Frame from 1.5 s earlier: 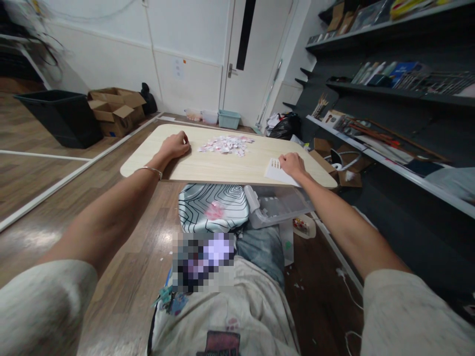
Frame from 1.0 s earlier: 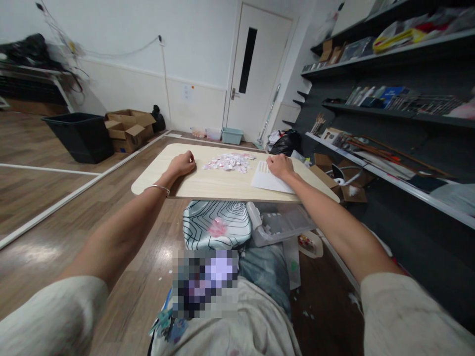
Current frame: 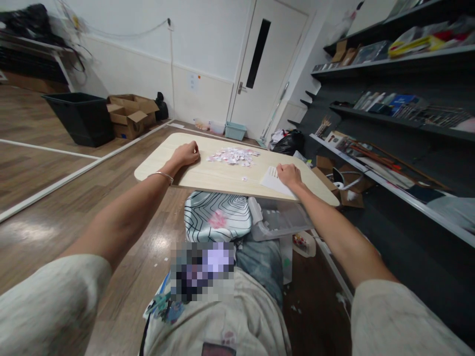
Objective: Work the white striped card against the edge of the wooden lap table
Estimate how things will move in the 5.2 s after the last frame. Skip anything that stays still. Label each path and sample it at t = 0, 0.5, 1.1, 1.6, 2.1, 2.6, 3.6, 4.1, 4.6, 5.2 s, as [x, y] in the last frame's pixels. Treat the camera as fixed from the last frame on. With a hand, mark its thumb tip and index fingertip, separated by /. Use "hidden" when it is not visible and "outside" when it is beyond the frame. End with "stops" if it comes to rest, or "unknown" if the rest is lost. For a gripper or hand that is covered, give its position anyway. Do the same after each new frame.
white striped card: [275, 181] [275, 180] [274, 180] [274, 181] [272, 183] [269, 169] [283, 179] [285, 180] [283, 180] [280, 179]
right hand: [278, 164]/[279, 170] [281, 164]/[279, 171] [281, 164]/[279, 171] [278, 165]/[276, 172] [269, 164]/[270, 174] [270, 145]/[272, 152] [267, 172]/[281, 172] [270, 176]/[276, 174] unknown

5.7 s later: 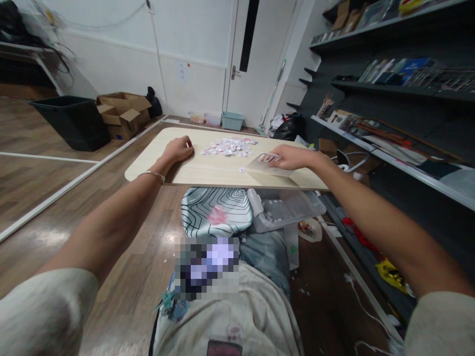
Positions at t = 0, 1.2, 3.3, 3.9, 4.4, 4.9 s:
white striped card: [267, 163] [277, 172] hidden [283, 179] [289, 183] [290, 169]
small white paper scrap: [243, 170] [256, 178] hidden [263, 185] hidden hidden
right hand: [262, 174]/[266, 170] [289, 180]/[271, 177] unknown

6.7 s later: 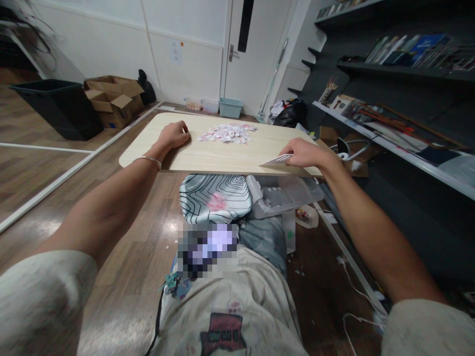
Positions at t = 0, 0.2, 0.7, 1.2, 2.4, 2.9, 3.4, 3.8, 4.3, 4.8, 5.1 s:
white striped card: [277, 160] [273, 157] [271, 149] [271, 145] [271, 145] [269, 144] [267, 142] [267, 143] [269, 148] stops
right hand: [283, 166]/[282, 167] [277, 163]/[283, 160] [264, 159]/[268, 151] [259, 154]/[261, 143] [257, 145]/[263, 137] unknown

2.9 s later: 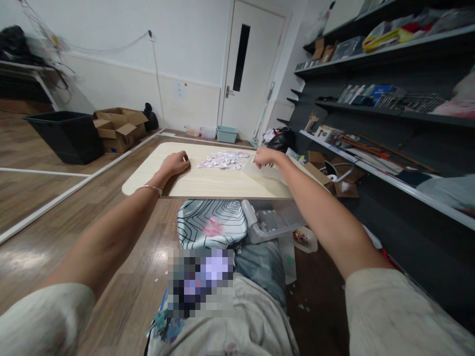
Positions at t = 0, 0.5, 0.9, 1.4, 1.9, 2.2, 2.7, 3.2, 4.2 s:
white striped card: [261, 170] [259, 169] [260, 169] [261, 174] [260, 173] [260, 173] [263, 175] [284, 176] [279, 187]

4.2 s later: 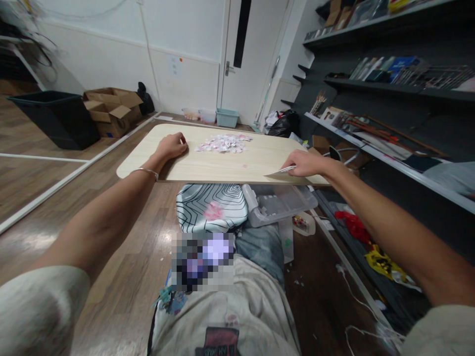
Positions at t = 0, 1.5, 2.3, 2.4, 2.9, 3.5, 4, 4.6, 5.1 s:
white striped card: [282, 171] hidden [279, 164] [278, 164] [278, 161] [278, 161] [279, 164] [282, 176] [295, 175]

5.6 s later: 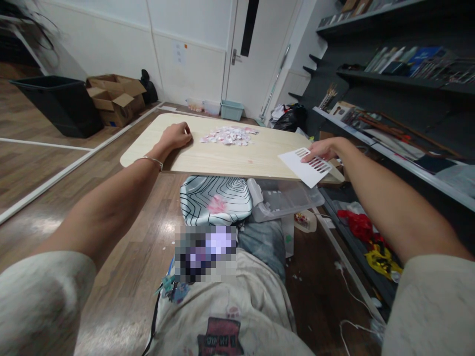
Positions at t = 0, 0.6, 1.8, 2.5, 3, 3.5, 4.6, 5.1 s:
white striped card: [305, 166] [291, 164] [273, 167] [252, 167] [247, 167] [242, 168] [243, 167] [282, 153]
right hand: [301, 163]/[303, 162] [279, 166]/[289, 160] [262, 172]/[272, 164] [242, 170]/[252, 164] [237, 169]/[247, 164] [236, 170]/[237, 163] [237, 168]/[236, 164] [271, 156]/[276, 145]

